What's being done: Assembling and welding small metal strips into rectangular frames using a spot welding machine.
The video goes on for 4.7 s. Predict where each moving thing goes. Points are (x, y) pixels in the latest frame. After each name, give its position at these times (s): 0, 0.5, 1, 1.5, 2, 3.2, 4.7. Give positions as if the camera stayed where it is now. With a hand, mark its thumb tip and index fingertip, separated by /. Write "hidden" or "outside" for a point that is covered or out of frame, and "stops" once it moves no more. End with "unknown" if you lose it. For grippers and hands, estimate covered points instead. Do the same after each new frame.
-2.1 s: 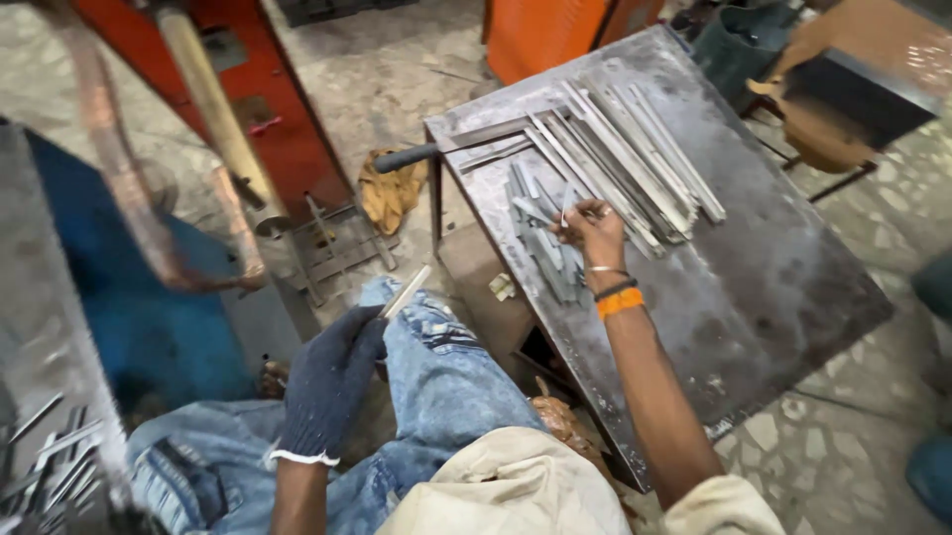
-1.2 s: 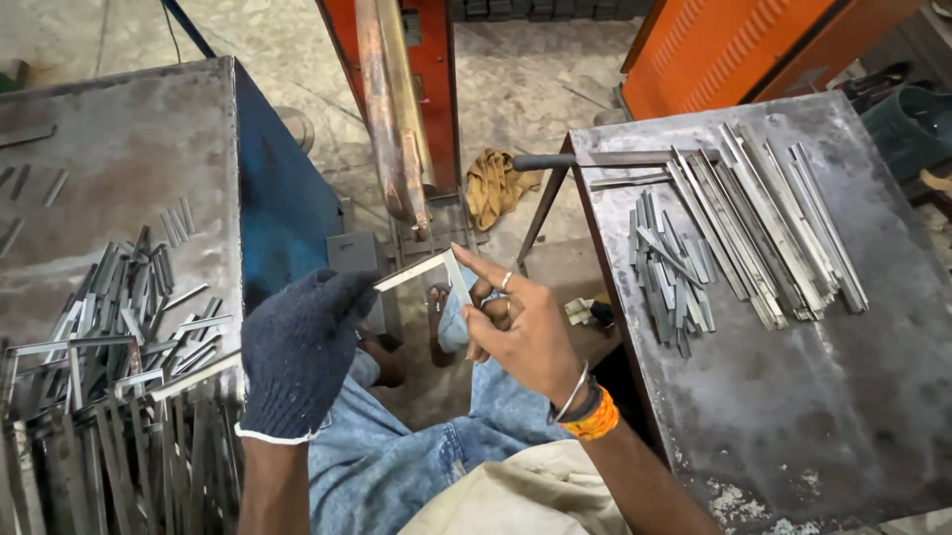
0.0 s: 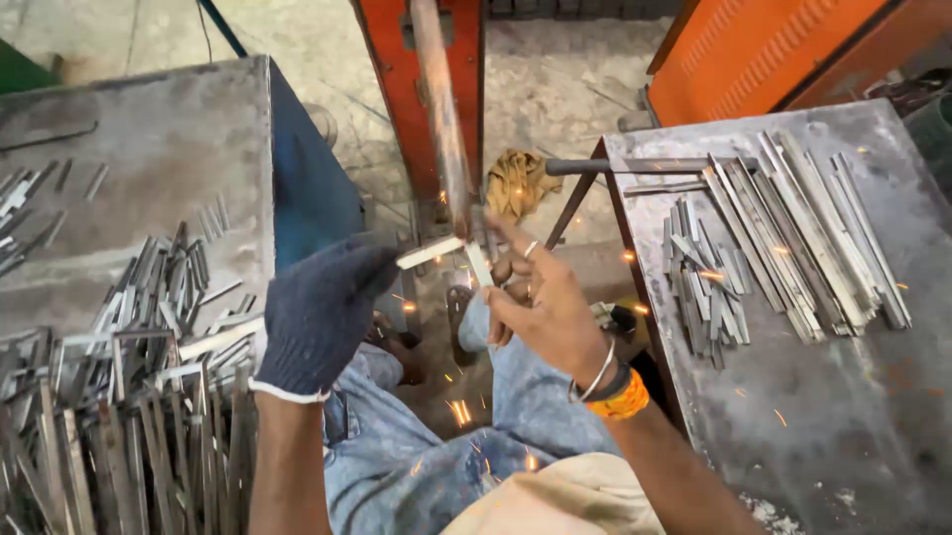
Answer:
long metal strip: (320, 297) (458, 329) (724, 306) (718, 268) (609, 297) (599, 248) (551, 319)
short metal strip: (479, 267) (590, 313) (680, 273) (678, 266) hidden (746, 286) hidden
short metal strip: hidden hidden hidden hidden (580, 290) (455, 269) hidden
left hand: (384, 273)/(390, 250) (428, 343)/(437, 323) (532, 333)/(528, 314) (596, 338)/(591, 319) (590, 319)/(586, 285) (462, 285)/(448, 246) (504, 312)/(528, 308)
right hand: (486, 293)/(487, 214) (562, 332)/(576, 262) (684, 291)/(692, 280) (699, 267)/(706, 264) (576, 304)/(587, 290) (548, 263)/(550, 237) (582, 313)/(554, 307)

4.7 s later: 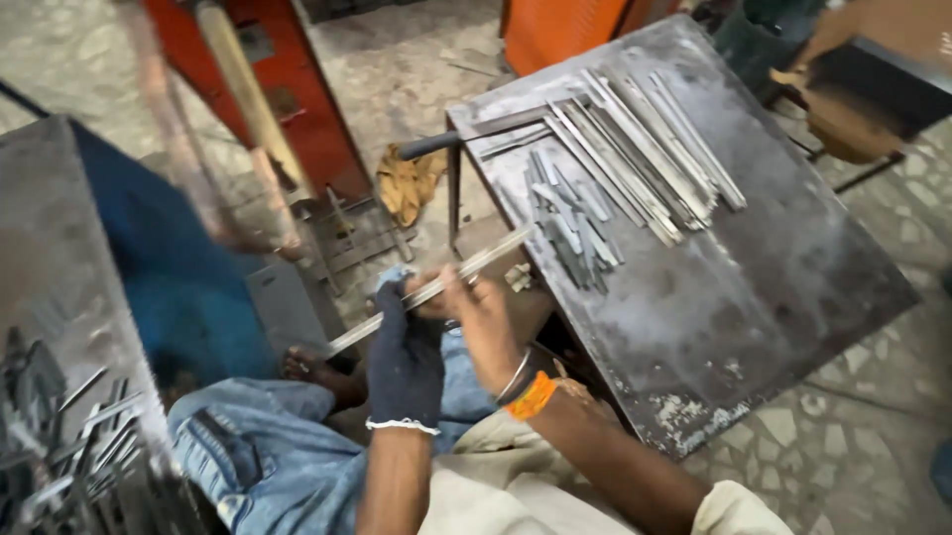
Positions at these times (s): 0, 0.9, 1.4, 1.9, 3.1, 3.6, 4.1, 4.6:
long metal strip: (431, 290) (368, 361) (315, 386) (273, 412) (303, 416) (411, 358) (464, 259) (460, 269)
short metal strip: hidden (461, 433) (444, 451) (411, 491) (424, 528) (561, 377) (565, 173) (566, 179)
short metal strip: hidden (278, 272) (227, 274) (197, 265) (243, 262) (266, 286) (311, 275) (311, 276)
long metal strip: hidden (588, 169) (533, 208) (440, 314) (380, 361) (428, 281) (431, 186) (433, 191)
left hand: (387, 298)/(412, 287) (332, 317)/(345, 315) (293, 346)/(286, 331) (247, 374)/(201, 338) (287, 375)/(255, 337) (378, 366)/(307, 337) (313, 275)/(275, 258) (316, 263)/(308, 251)
right hand: (451, 275)/(429, 278) (609, 190)/(613, 190) (537, 193)/(534, 177) (411, 282)/(405, 237) (351, 330)/(332, 280) (384, 296)/(359, 235) (382, 224)/(355, 208) (377, 234)/(345, 209)

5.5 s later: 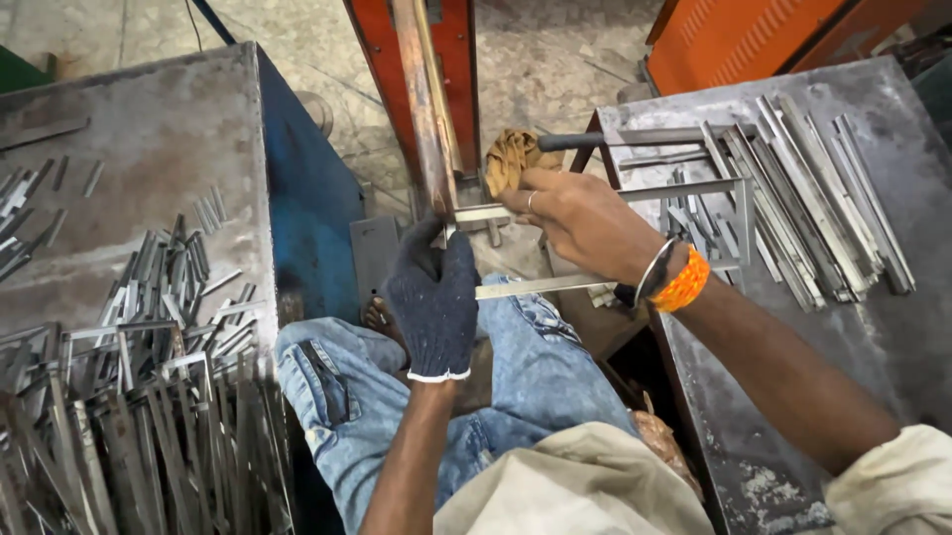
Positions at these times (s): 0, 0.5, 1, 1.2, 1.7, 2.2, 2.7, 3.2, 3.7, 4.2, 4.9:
long metal strip: (588, 281) (578, 277) (587, 288) (585, 285) (584, 280) (587, 293) (440, 397) (396, 405) (373, 400) (354, 402) (331, 371)
short metal strip: (744, 223) (741, 222) (743, 238) (736, 231) (729, 222) (735, 237) (585, 310) (526, 297) (504, 310) (488, 310) (468, 268)
short metal strip: (452, 250) (448, 250) (452, 254) (452, 254) (451, 252) (455, 261) (295, 402) (236, 425) (211, 408) (181, 415) (154, 390)
long metal strip: (595, 199) (593, 199) (596, 206) (595, 204) (592, 197) (595, 210) (425, 313) (369, 319) (339, 321) (324, 324) (299, 292)
left hand: (458, 237)/(442, 216) (463, 239)/(436, 208) (462, 238)/(449, 224) (460, 237)/(448, 221) (458, 236)/(444, 218) (456, 253)/(426, 227) (499, 293)/(499, 281) (442, 288)/(449, 275) (409, 288)/(420, 281) (345, 284)/(382, 289) (278, 249)/(337, 298)
right hand: (541, 223)/(503, 196) (534, 218)/(504, 191) (541, 227)/(507, 198) (536, 224)/(506, 198) (528, 219)/(504, 193) (530, 229)/(504, 204) (402, 329)/(379, 305) (520, 306)/(531, 253) (497, 307)/(505, 246) (476, 306)/(477, 264) (458, 263)/(458, 235)

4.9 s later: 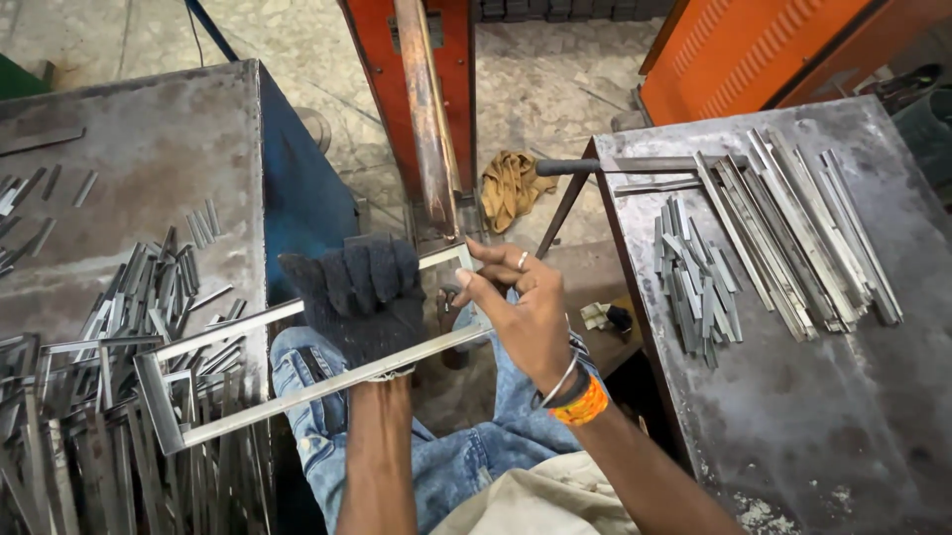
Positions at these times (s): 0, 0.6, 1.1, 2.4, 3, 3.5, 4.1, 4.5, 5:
long metal strip: (335, 383) (332, 363) (312, 380) hidden hidden hidden hidden hidden hidden
short metal strip: (158, 401) (166, 373) (128, 399) hidden hidden hidden hidden hidden hidden
long metal strip: (305, 303) (298, 288) (283, 300) hidden hidden hidden hidden hidden hidden
long metal strip: hidden hidden hidden hidden (713, 232) (740, 250) (663, 274) (584, 298) (580, 293)
left hand: (286, 260)/(343, 311) (288, 233)/(335, 288) (263, 251)/(320, 305) (452, 324)/(448, 308) (605, 334)/(603, 321) (620, 343)/(619, 328) (630, 315)/(624, 297) (597, 277)/(604, 272) (584, 297)/(590, 292)
right hand: (463, 277)/(464, 249) (456, 261)/(457, 229) (456, 280)/(459, 236) (517, 329)/(523, 329) (720, 264)/(728, 264) (763, 277)/(768, 279) (744, 300)/(745, 295) (695, 299)/(701, 299) (686, 302)/(697, 302)

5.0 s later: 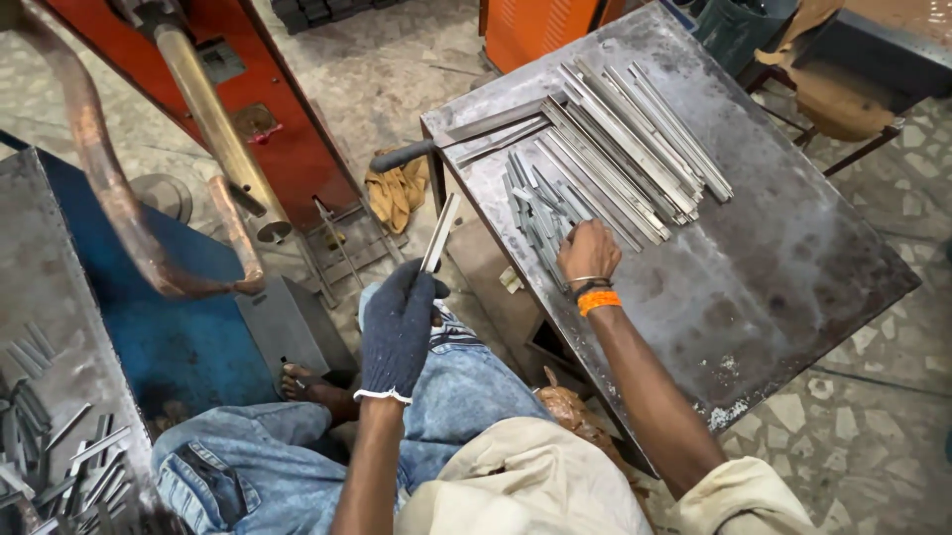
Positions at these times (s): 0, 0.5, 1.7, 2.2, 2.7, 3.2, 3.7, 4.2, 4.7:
long metal strip: (424, 275) (408, 290) (98, 410) (95, 398) (116, 391) (398, 333) (478, 299) (605, 220) (576, 215)
short metal strip: hidden (587, 225) (291, 288) (278, 286) (283, 283) (515, 288) (537, 229) (551, 191) (532, 201)
left hand: (425, 277)/(436, 270) (413, 288)/(418, 282) (190, 342)/(185, 307) (185, 342)/(176, 302) (186, 335)/(186, 307) (365, 359)/(363, 350) (444, 294)/(431, 259) (428, 289)/(430, 278) (438, 300)/(445, 291)
right hand: (563, 242)/(571, 239) (576, 231)/(584, 230) (288, 300)/(277, 264) (269, 294)/(259, 261) (283, 293)/(284, 220) (417, 349)/(397, 316) (452, 295)/(441, 274) (550, 209)/(570, 203) (536, 205)/(553, 200)

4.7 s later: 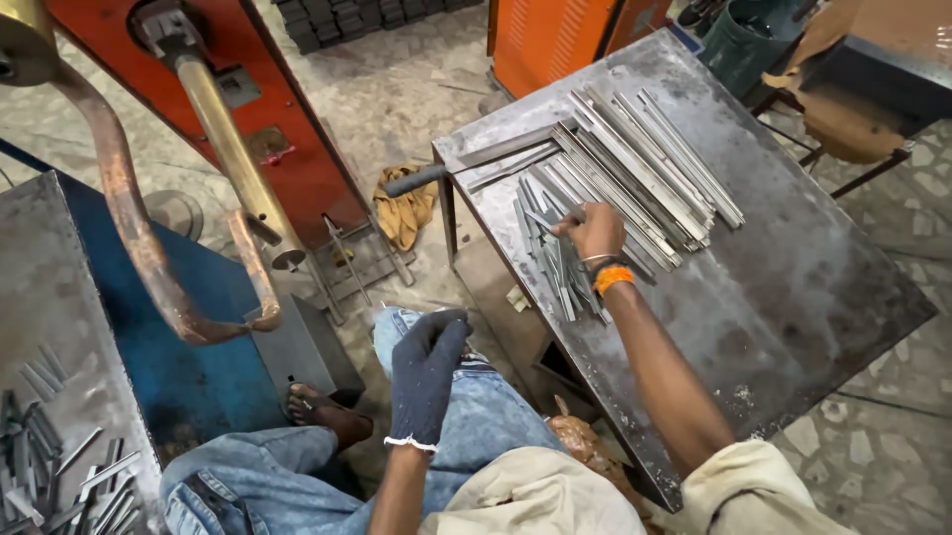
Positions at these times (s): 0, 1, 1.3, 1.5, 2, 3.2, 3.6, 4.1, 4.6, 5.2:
long metal strip: (592, 238) (451, 314) (413, 287) (405, 272) (415, 264) (413, 242) (428, 288) (343, 371) (275, 429) (261, 453)
short metal strip: (547, 223) (566, 346) (555, 294) (546, 275) (545, 258) (537, 237) (365, 235) (176, 356) (177, 328) (186, 311)
short metal strip: hidden (371, 334) (250, 358) (262, 341) (288, 327) (279, 313) (385, 329) (481, 344) (410, 470) (394, 528)
long metal strip: hidden hidden hidden hidden hidden hidden hidden hidden (598, 207) (495, 301)
left hand: (457, 329)/(463, 318) (391, 348)/(375, 320) (268, 378)/(244, 343) (264, 362)/(232, 331) (293, 342)/(277, 318) (287, 331)/(256, 302) (427, 369)/(452, 364) (302, 370)/(320, 360) (237, 401)/(244, 391) (223, 411)/(209, 379)
right hand: (552, 227)/(569, 222) (410, 327)/(417, 291) (372, 309)/(365, 285) (356, 300)/(348, 278) (363, 292)/(351, 275) (360, 277)/(350, 258) (404, 280)/(397, 282) (461, 410)/(458, 422) (603, 216)/(607, 214) (474, 262)/(481, 229)

